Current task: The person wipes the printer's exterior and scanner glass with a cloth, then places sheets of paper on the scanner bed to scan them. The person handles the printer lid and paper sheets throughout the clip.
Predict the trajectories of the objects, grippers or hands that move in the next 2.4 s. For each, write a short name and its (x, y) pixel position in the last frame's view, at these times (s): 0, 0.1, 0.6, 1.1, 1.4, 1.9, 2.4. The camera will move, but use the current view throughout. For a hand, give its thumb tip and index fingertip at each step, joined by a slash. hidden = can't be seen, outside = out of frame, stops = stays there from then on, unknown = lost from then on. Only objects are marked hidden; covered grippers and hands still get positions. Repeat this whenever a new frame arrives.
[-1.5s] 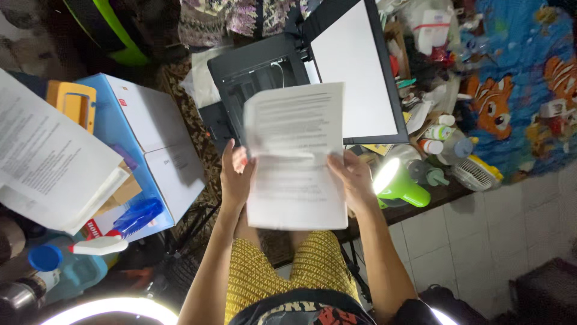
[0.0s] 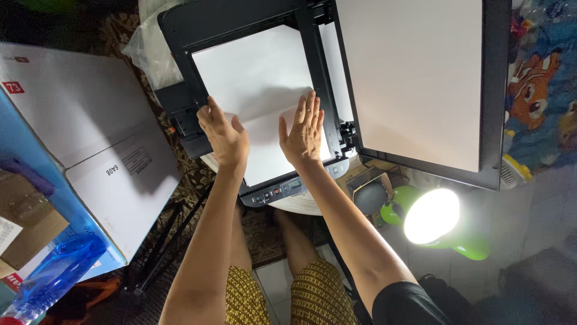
left hand: (234, 117)/(207, 98) (237, 115)/(210, 96) (251, 112)/(227, 86) (248, 108)/(223, 90) (251, 94)/(219, 53) (245, 101)/(216, 55) (244, 119)/(214, 53)
right hand: (283, 118)/(305, 96) (283, 118)/(305, 95) (284, 106)/(305, 87) (282, 106)/(304, 85) (283, 106)/(305, 85) (281, 107)/(302, 87) (282, 114)/(303, 92)

